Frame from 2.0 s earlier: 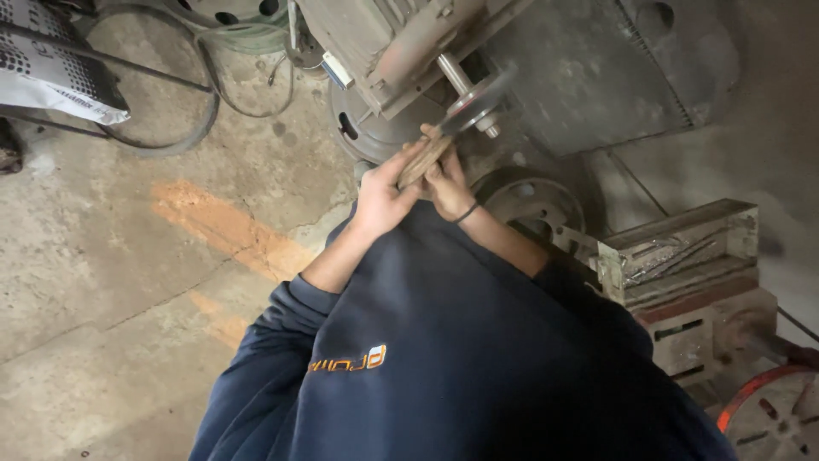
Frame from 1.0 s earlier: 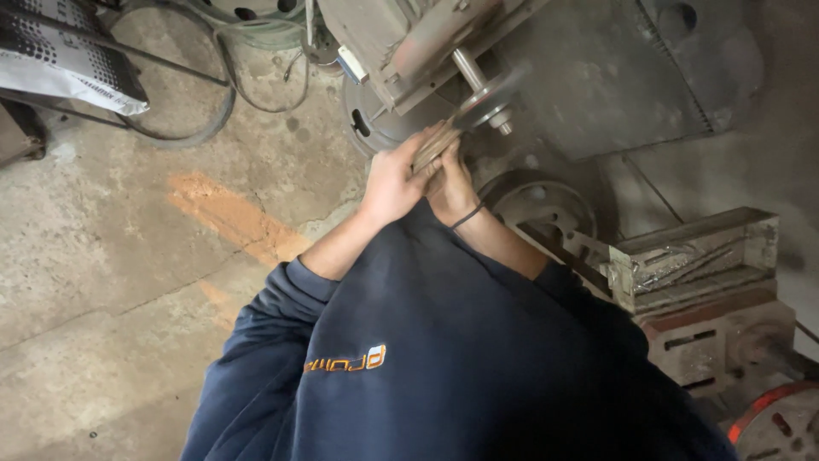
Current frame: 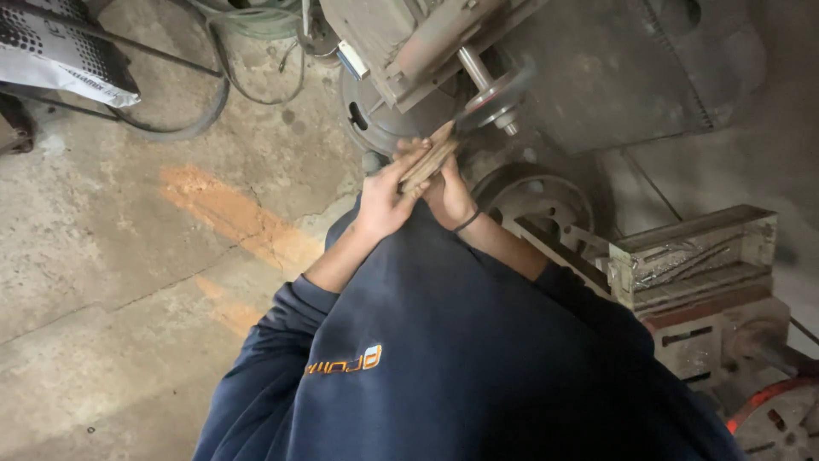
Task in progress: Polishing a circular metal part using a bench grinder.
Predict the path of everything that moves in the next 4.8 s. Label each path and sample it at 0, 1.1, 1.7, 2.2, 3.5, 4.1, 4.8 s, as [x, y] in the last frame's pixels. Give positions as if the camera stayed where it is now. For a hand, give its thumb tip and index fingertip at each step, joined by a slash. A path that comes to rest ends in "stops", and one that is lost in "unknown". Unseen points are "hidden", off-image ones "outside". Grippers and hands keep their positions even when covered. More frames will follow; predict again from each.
round metal pulley: [430, 163] [437, 147] [432, 151] [436, 164] [430, 159] [448, 165] [449, 159]
left hand: [426, 186]/[423, 149] [435, 162]/[434, 124] [434, 163]/[432, 125] [438, 185]/[434, 141] [443, 169]/[428, 135] [443, 193]/[439, 146] [449, 174]/[445, 136]
right hand: [454, 155]/[416, 138] [457, 147]/[422, 134] [441, 159]/[430, 129] [450, 166]/[429, 134] [443, 167]/[426, 136] [466, 168]/[439, 133] [462, 158]/[435, 142]

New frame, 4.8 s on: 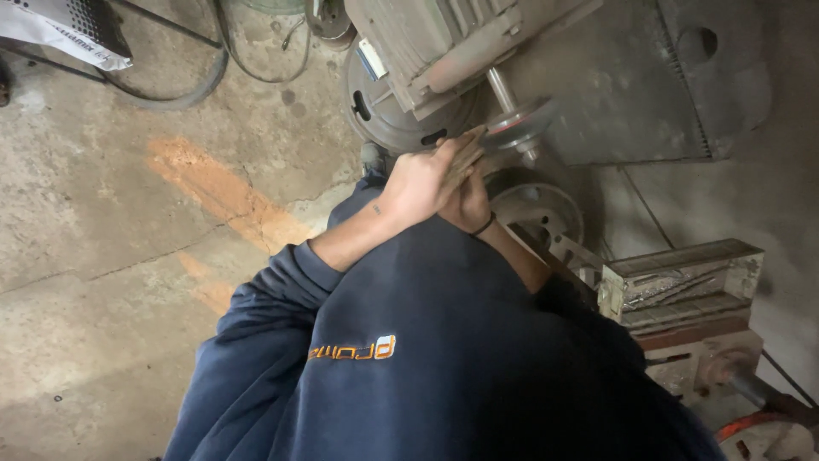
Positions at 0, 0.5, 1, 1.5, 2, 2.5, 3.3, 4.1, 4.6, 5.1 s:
round metal pulley: [463, 159] [460, 157] [453, 170] [458, 162] [462, 155] [450, 176] [455, 155] [437, 155] [449, 164] [457, 163]
left hand: [464, 176]/[465, 136] [458, 170]/[456, 137] [449, 192]/[454, 156] [452, 184]/[458, 145] [471, 162]/[470, 124] [446, 195]/[450, 152] [452, 181]/[453, 141] [448, 177]/[435, 146] [449, 189]/[448, 146] [451, 186]/[457, 143]
right hand: [474, 159]/[448, 139] [476, 157]/[445, 139] [468, 177]/[445, 138] [468, 170]/[442, 148] [476, 159]/[442, 145] [471, 174]/[456, 140] [475, 157]/[444, 139] [445, 173]/[453, 138] [469, 167]/[444, 142] [477, 170]/[442, 145]

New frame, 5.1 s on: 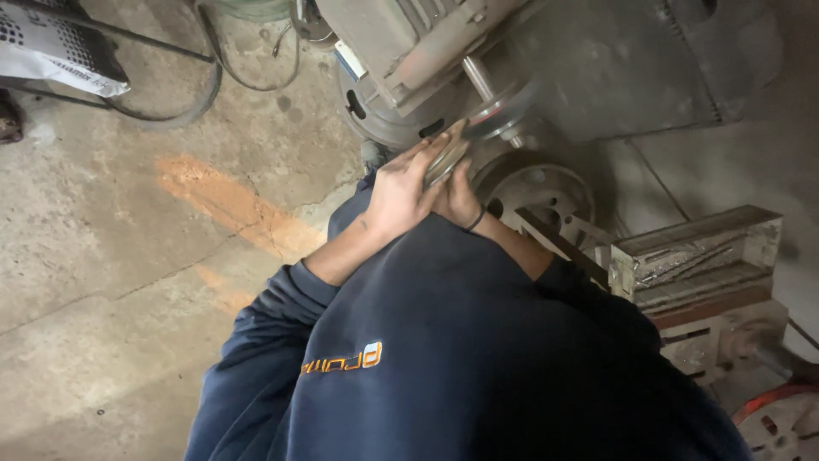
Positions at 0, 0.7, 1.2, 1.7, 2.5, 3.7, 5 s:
round metal pulley: [447, 156] [435, 159] [446, 156] [449, 148] [427, 182] [415, 117] [419, 115]
left hand: [441, 182]/[440, 136] [435, 183]/[434, 147] [438, 186]/[439, 147] [448, 168]/[445, 127] [396, 171]/[417, 159] [414, 138]/[404, 108] [411, 134]/[407, 108]
right hand: [470, 160]/[432, 138] [447, 172]/[434, 124] [458, 153]/[442, 129] [470, 147]/[428, 136] [446, 160]/[425, 175] [434, 134]/[424, 112] [435, 142]/[431, 107]

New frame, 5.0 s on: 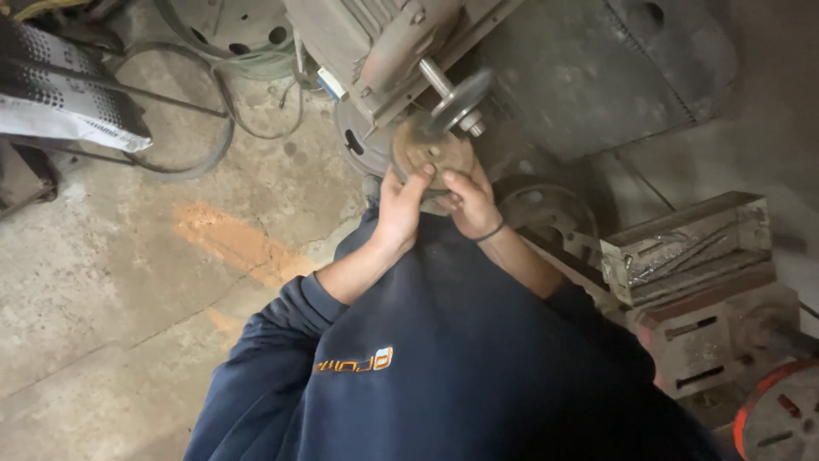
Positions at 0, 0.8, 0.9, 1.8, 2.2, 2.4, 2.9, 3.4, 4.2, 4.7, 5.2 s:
round metal pulley: [433, 152] [440, 154] [445, 155] [449, 181] [406, 223] [403, 193] [422, 157] [445, 165] [432, 159] [442, 167] [437, 153]
left hand: [427, 169]/[422, 148] [445, 172]/[426, 136] [450, 172]/[434, 138] [447, 210]/[435, 171] [382, 212]/[393, 182] [385, 197]/[388, 177] [430, 182]/[397, 135] [443, 182]/[420, 144] [426, 171]/[408, 141] [428, 172]/[423, 149] [421, 160]/[419, 140]
right hand: [448, 174]/[442, 146] [461, 172]/[451, 151] [465, 172]/[454, 151] [460, 210]/[459, 182] [435, 213]/[415, 180] [426, 193]/[408, 177] [440, 169]/[422, 149] [468, 191]/[451, 158] [456, 184]/[439, 162] [459, 186]/[448, 163] [451, 168]/[445, 154]

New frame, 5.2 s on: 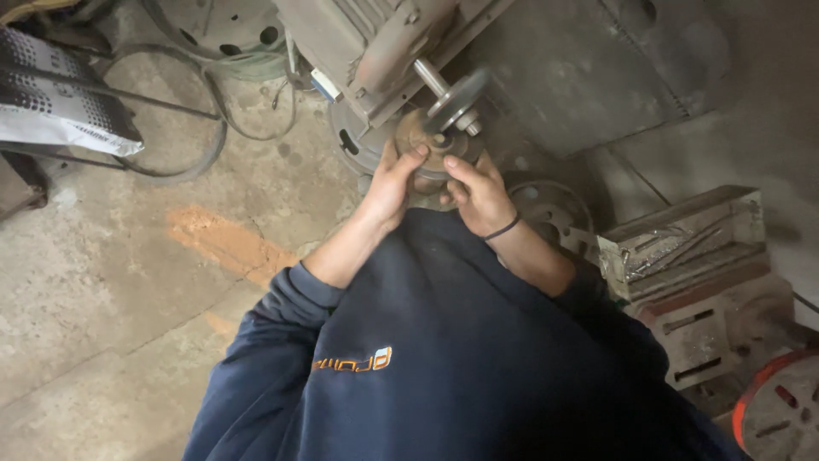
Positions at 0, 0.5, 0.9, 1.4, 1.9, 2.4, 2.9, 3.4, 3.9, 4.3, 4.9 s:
round metal pulley: [436, 145] [432, 150] [433, 161] [388, 197] [405, 157] [431, 154] [422, 170] [419, 151] [432, 142] [415, 144] [418, 137]
left hand: [421, 152]/[418, 132] [424, 161]/[406, 134] [420, 170]/[409, 142] [362, 185]/[382, 150] [414, 187]/[396, 150] [429, 169]/[431, 152] [418, 184]/[414, 156] [439, 173]/[420, 142] [428, 153]/[433, 143] [411, 158]/[417, 136] [421, 160]/[423, 125]
right hand: [451, 160]/[445, 146] [454, 173]/[440, 156] [446, 185]/[441, 159] [421, 210]/[409, 174] [428, 163]/[414, 157] [462, 168]/[443, 168] [449, 180]/[434, 175] [444, 162]/[424, 155] [456, 153]/[443, 149] [429, 156]/[426, 140] [430, 156]/[430, 134]

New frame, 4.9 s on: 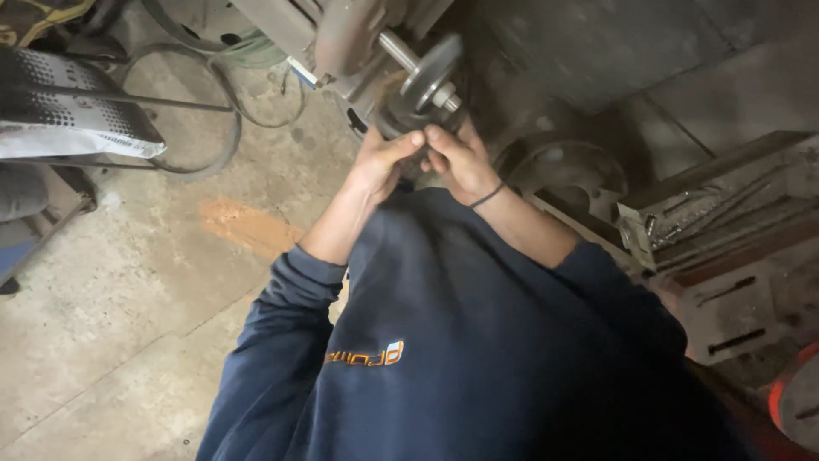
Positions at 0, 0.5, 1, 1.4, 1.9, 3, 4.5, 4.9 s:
round metal pulley: [416, 110] [410, 114] [427, 135] [449, 159] [406, 140] [407, 145] [436, 159] [440, 160]
left hand: [420, 136]/[420, 96] [418, 141]/[417, 111] [435, 170]/[426, 125] [437, 192]/[439, 131] [405, 162]/[384, 126] [410, 168]/[382, 120] [429, 174]/[422, 132] [434, 170]/[428, 133]
right hand: [432, 129]/[431, 103] [433, 135]/[425, 120] [456, 152]/[443, 138] [471, 183]/[463, 150] [427, 131]/[407, 118] [427, 135]/[409, 123] [455, 145]/[440, 130] [458, 148]/[442, 132]

